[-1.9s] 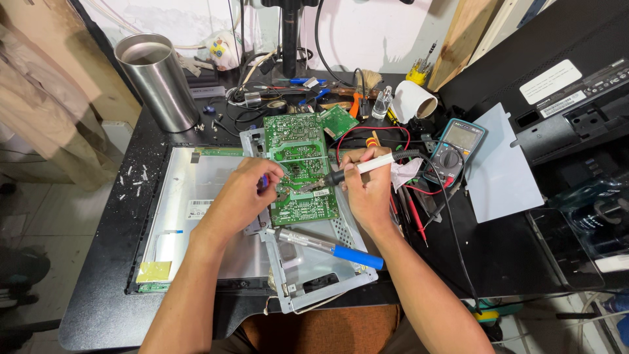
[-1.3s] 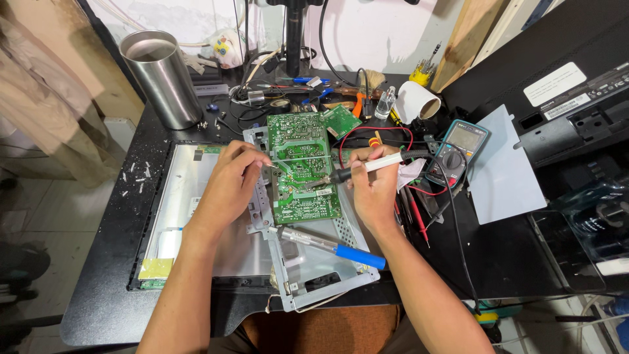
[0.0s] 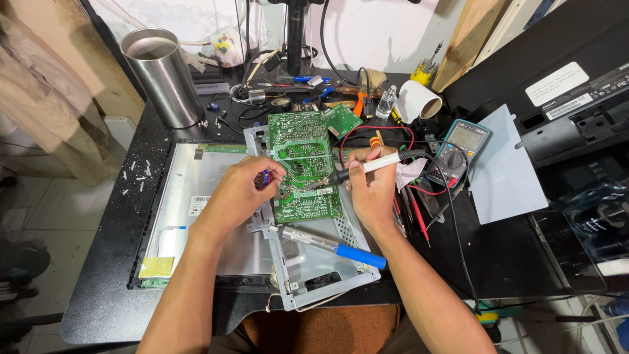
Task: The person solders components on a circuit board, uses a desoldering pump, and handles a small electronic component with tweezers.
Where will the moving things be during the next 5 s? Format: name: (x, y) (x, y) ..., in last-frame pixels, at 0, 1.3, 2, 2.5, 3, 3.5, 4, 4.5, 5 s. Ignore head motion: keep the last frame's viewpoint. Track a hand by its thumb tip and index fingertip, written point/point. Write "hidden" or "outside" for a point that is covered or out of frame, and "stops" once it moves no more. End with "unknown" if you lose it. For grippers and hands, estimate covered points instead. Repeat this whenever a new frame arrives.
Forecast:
white-handled soldering iron: (364, 168) (363, 168) (362, 167) (378, 163) (395, 154) (394, 152) (371, 162) (368, 163) (376, 158)
blue and silver desoldering pump: (333, 247) (333, 247) (333, 247) (333, 247) (330, 247) (235, 139) (216, 151) (215, 148) (74, 166)
red and purple solder wire spool: (262, 179) (261, 177) (205, 169) (196, 180) stops
left hand: (276, 187)/(281, 175) (275, 180)/(278, 168) (212, 171)/(209, 159) (248, 166)/(256, 157) (337, 267)/(343, 245) (231, 141)/(243, 127) (170, 128)/(207, 142) (176, 130)/(207, 143) (27, 162)/(57, 162)
right hand: (354, 161)/(370, 157) (353, 160)/(370, 158) (351, 160)/(367, 156) (369, 155)/(385, 151) (398, 147)/(409, 149) (396, 146)/(403, 146) (362, 157)/(381, 148) (359, 158)/(377, 148) (371, 152)/(388, 145)

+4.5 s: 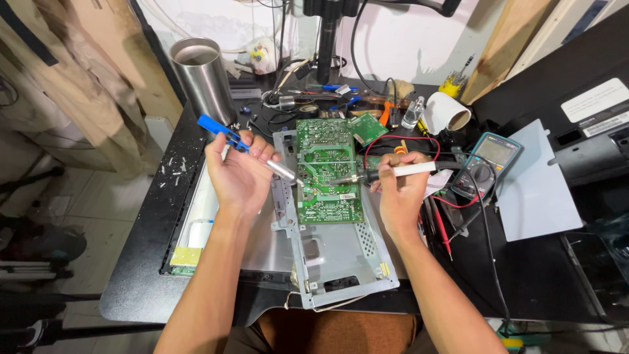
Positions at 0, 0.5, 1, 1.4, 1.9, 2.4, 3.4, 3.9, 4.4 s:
blue and silver desoldering pump: (250, 150) (128, 160) (118, 153) (150, 152) (127, 154) (236, 140) (273, 157) (268, 170) (268, 174)
left hand: (218, 132)/(243, 145) (94, 154)/(116, 155) (101, 139)/(120, 143) (105, 157)/(150, 150) (128, 149)/(137, 148) (230, 132)/(232, 123) (269, 151)/(271, 145) (265, 164)/(266, 158) (265, 170)/(266, 164)
right hand: (384, 167)/(402, 158) (396, 162)/(414, 156) (398, 159)/(415, 160) (395, 165)/(412, 160) (396, 166)/(415, 161) (388, 169)/(408, 162) (378, 173)/(398, 167) stops

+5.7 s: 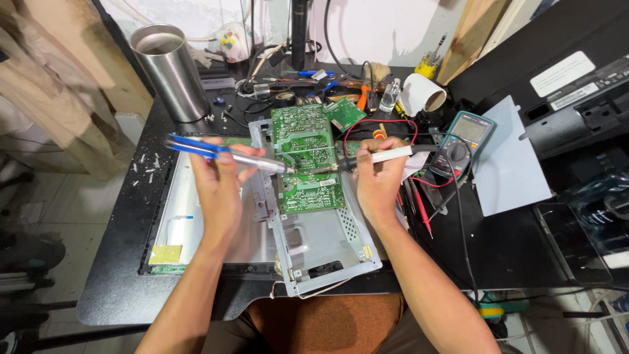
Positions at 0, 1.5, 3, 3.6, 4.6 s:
blue and silver desoldering pump: (230, 155) (73, 166) (233, 149) (241, 160) (255, 169)
left hand: (223, 152)/(222, 142) (56, 158)/(69, 157) (230, 143)/(227, 135) (239, 154)/(236, 150) (259, 168)/(252, 160)
right hand: (363, 151)/(381, 147) (367, 146)/(386, 144) (354, 161)/(374, 152) stops

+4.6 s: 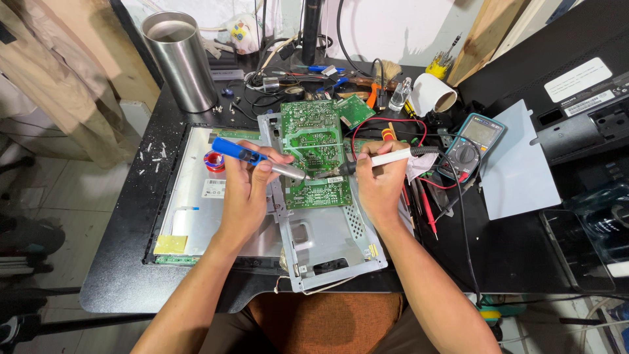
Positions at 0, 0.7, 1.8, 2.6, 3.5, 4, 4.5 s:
white-handled soldering iron: (371, 162) (371, 162) (384, 153) (384, 163) (376, 165) stops
blue and silver desoldering pump: (261, 160) (267, 163) (85, 144) (227, 125) (259, 151) (261, 159) (265, 164)
left hand: (265, 160)/(259, 151) (277, 163)/(270, 154) (80, 137)/(97, 141) (219, 115)/(222, 105) (259, 148)/(257, 144) (261, 157)/(260, 153) (269, 163)/(266, 155)
right hand: (363, 157)/(382, 150) (363, 157)/(383, 150) (375, 144)/(397, 146) (377, 153)/(395, 151) (367, 160)/(386, 153) stops

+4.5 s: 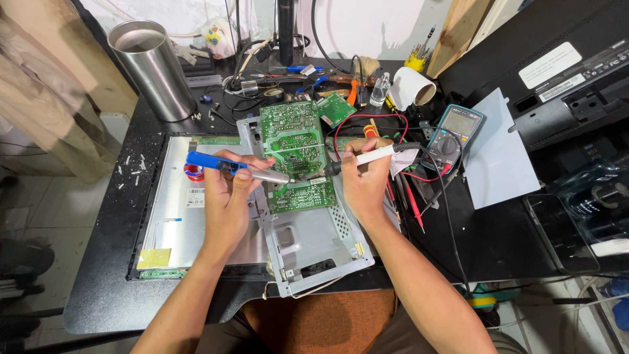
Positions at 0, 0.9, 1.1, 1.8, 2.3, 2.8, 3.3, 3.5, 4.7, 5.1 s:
white-handled soldering iron: (356, 160) (356, 160) (357, 160) (362, 153) (366, 150) (365, 150) (366, 152) (364, 155) (360, 162) (359, 162)
blue and silver desoldering pump: (241, 169) (241, 169) (246, 171) (100, 155) (77, 162) (60, 167) (52, 168) (70, 155) (228, 144) (228, 151)
left hand: (244, 168)/(242, 159) (243, 168)/(242, 160) (250, 168)/(248, 163) (41, 159)/(99, 145) (42, 156)/(82, 158) (37, 163)/(62, 161) (30, 162)/(47, 159) (56, 149)/(60, 146) (227, 144)/(221, 132) (226, 150)/(222, 139)
right hand: (349, 156)/(366, 147) (349, 156)/(366, 147) (350, 156)/(367, 147) (355, 145)/(374, 140) (357, 142)/(377, 140) (355, 142)/(376, 140) (357, 143)/(378, 142) (358, 146)/(378, 140) (351, 157)/(368, 150) (351, 157)/(367, 149)

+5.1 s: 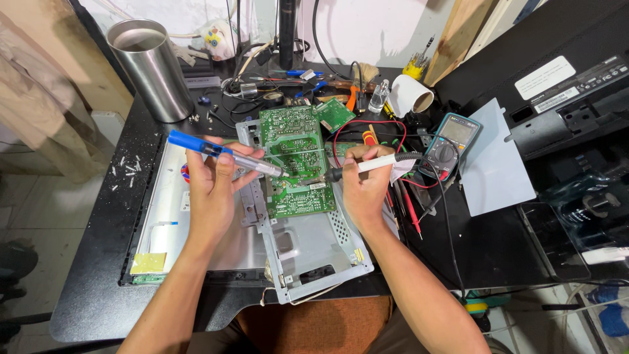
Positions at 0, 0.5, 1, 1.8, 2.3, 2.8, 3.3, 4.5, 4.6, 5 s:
white-handled soldering iron: (358, 168) (358, 167) (357, 168) (358, 166) (374, 159) (373, 157) (376, 153) (497, 150) (543, 160) outside
blue and silver desoldering pump: (227, 154) (238, 162) (240, 165) (245, 167) (171, 155) (164, 166) (68, 153) (222, 144) hidden hidden
left hand: (225, 153)/(221, 142) (237, 161)/(234, 151) (240, 163)/(236, 154) (250, 164)/(245, 157) (152, 147)/(157, 130) (112, 132)/(159, 152) (49, 121)/(79, 148) (237, 167)/(224, 149) (244, 150)/(237, 130) (521, 159)/(520, 147)
right hand: (350, 162)/(367, 156) (350, 162)/(367, 155) (350, 161)/(367, 155) (350, 161)/(366, 155) (367, 150)/(385, 148) (367, 147)/(385, 145) (369, 144)/(386, 142) (497, 137)/(512, 142) (548, 143)/(562, 151) outside

